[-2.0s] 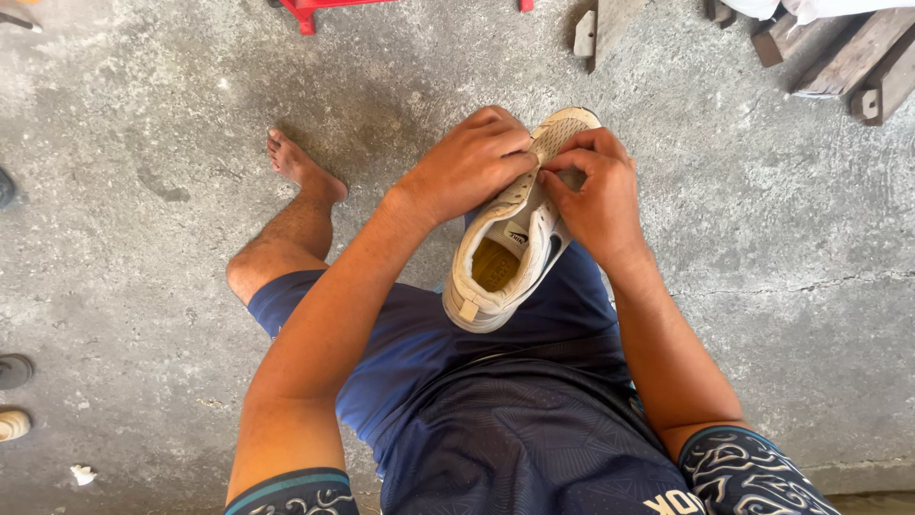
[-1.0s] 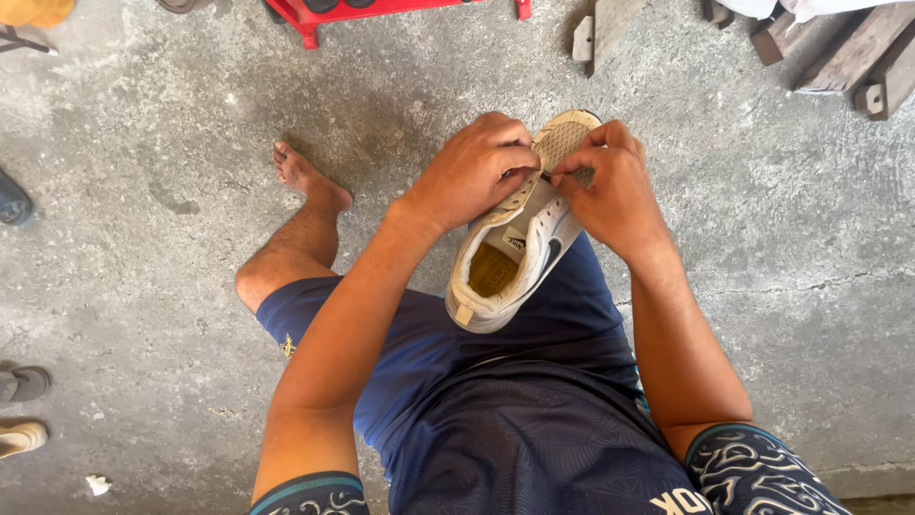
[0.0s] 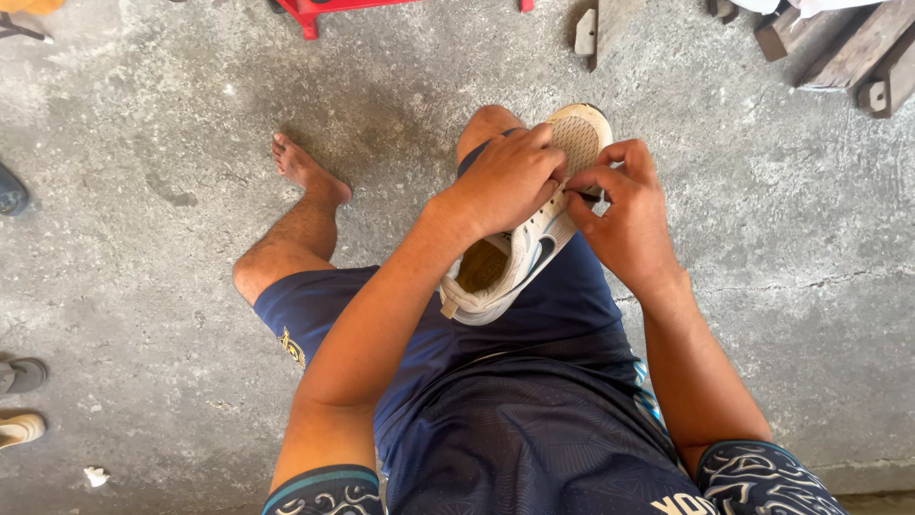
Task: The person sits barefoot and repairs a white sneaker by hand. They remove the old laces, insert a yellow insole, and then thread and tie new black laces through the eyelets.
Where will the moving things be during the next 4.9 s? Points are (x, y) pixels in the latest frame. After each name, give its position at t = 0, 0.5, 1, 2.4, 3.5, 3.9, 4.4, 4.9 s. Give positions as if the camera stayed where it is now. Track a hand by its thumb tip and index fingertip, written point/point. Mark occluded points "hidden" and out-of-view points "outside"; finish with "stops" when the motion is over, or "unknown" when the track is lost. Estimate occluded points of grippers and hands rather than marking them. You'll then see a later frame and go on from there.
white sneaker: (535, 226) (534, 240) (535, 231) (532, 232) (524, 225) (523, 226) (526, 233) (526, 297)
black shoelace: (583, 196) (565, 190) (549, 185) (557, 196) (561, 194) (586, 206) (595, 198) (690, 163)
left hand: (555, 185)/(555, 180) (559, 197)/(550, 186) (545, 186)/(540, 188) (541, 200)/(543, 199) (521, 167)/(498, 172) (524, 165)/(501, 164) (543, 159)/(535, 145) (592, 140)/(587, 114)
right hand: (570, 199)/(574, 185) (575, 204)/(589, 196) (575, 194)/(586, 188) (567, 201)/(578, 187) (580, 205)/(605, 154) (634, 232)/(633, 208) (657, 237)/(651, 204) (897, 89)/(840, 104)

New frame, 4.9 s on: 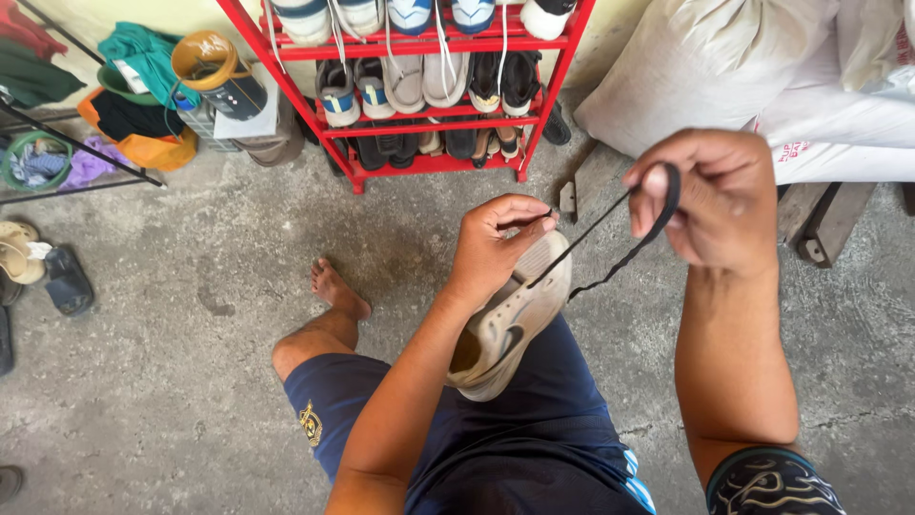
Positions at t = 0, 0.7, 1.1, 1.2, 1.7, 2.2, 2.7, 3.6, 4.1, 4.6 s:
white sneaker: (510, 318) (515, 378) (541, 464) (544, 472) outside (519, 466) (521, 229) (513, 312) stops
black shoelace: (600, 226) (682, 207) (804, 144) (835, 103) outside (845, 127) (563, 184) (529, 251) (535, 257) (542, 263)
left hand: (550, 226)/(546, 212) (637, 73)/(636, 39) unknown
right hand: (658, 171)/(643, 180) outside/(898, 21) unknown

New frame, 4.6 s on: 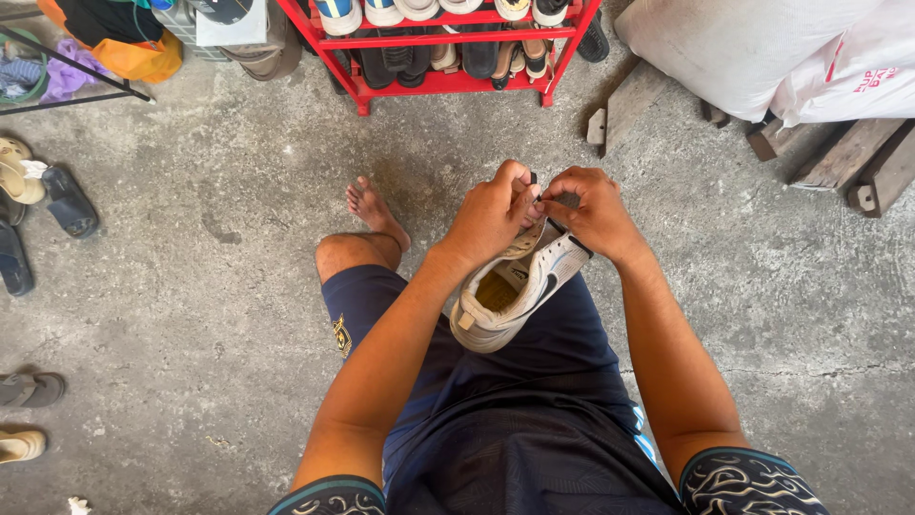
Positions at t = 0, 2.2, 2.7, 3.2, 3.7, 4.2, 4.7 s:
left hand: (538, 192)/(524, 182) (572, 278)/(567, 268) (569, 277)/(565, 268) (562, 260)/(567, 248) (533, 246)/(530, 215) (531, 240)/(533, 230) (526, 227)/(523, 222)

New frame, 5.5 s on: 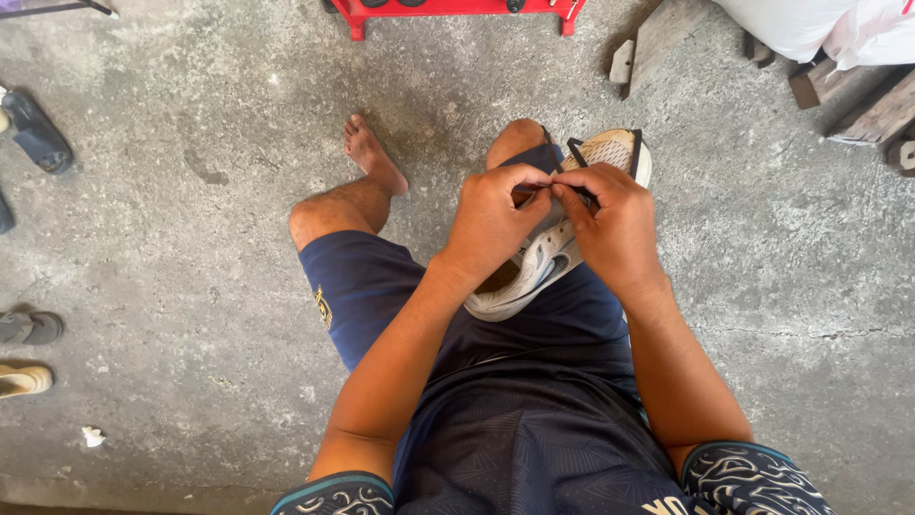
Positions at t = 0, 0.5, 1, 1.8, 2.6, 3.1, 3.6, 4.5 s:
black shoelace: (575, 160) (577, 158) (579, 159) (568, 159) (575, 205) (578, 185) (561, 172) (561, 164)
left hand: (547, 192)/(549, 179) (544, 182)/(542, 172) (547, 179)/(541, 166) (541, 181)/(536, 178) (543, 177)/(536, 168) (545, 179)/(538, 175) (543, 170)/(539, 155) (553, 180)/(545, 176)
right hand: (555, 187)/(558, 179) (574, 191)/(575, 186) (564, 191)/(566, 189) (547, 192)/(558, 186) (551, 178)/(551, 170) (545, 131)/(548, 127) (543, 150)/(548, 149) (554, 130)/(557, 126)

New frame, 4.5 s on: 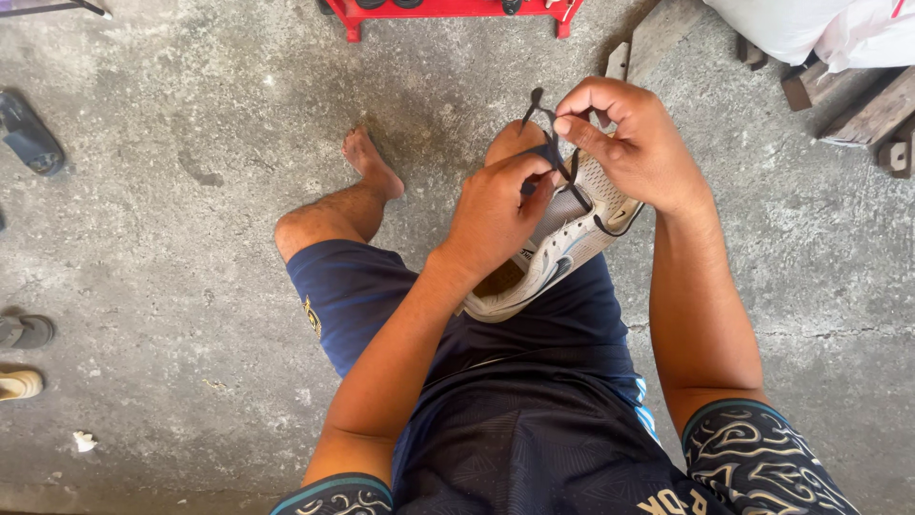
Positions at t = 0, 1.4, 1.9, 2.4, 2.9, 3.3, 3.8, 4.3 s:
black shoelace: (560, 164) (585, 186) (575, 199) (574, 200) (571, 197) (574, 207) (572, 195) (558, 168)
left hand: (552, 180)/(545, 176) (539, 162)/(530, 162) (538, 155)/(530, 148) (535, 158)/(523, 153) (550, 186)/(545, 179) (548, 178)/(535, 175) (547, 183)/(541, 170) (558, 196)/(555, 192)
right hand: (554, 131)/(557, 126) (630, 150)/(626, 153) (541, 156)/(550, 158) (544, 165)/(544, 158) (543, 140)/(546, 137) (549, 177)/(553, 166) (543, 175)/(550, 170) (569, 208)/(579, 200)

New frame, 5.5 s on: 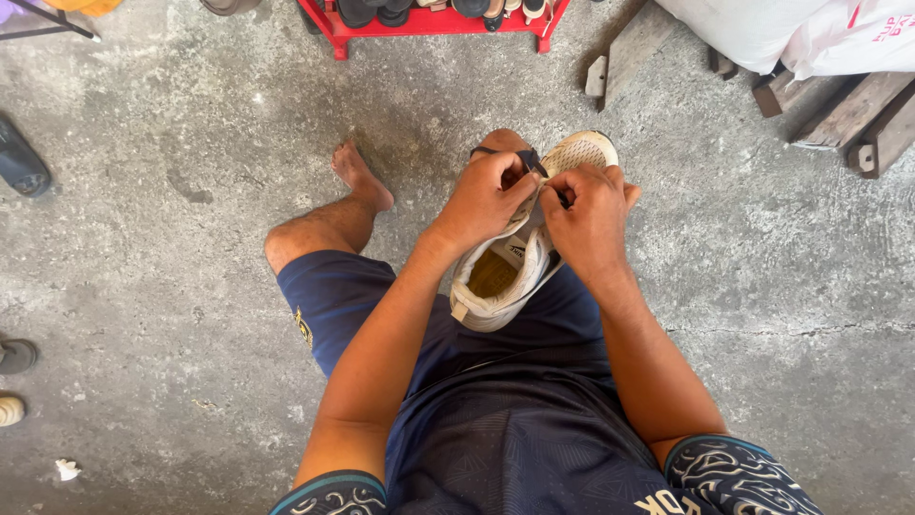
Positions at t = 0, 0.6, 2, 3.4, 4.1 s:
black shoelace: (543, 177) (544, 180) (539, 182) (547, 152) (558, 178)
left hand: (538, 179)/(519, 189) (527, 165)/(515, 171) (536, 235)/(531, 226) (555, 193)/(536, 170) (563, 196)/(565, 182)
right hand: (545, 191)/(550, 194) (560, 198)/(566, 194) (515, 137)/(518, 135) (551, 183)/(552, 168) (576, 165)/(561, 176)

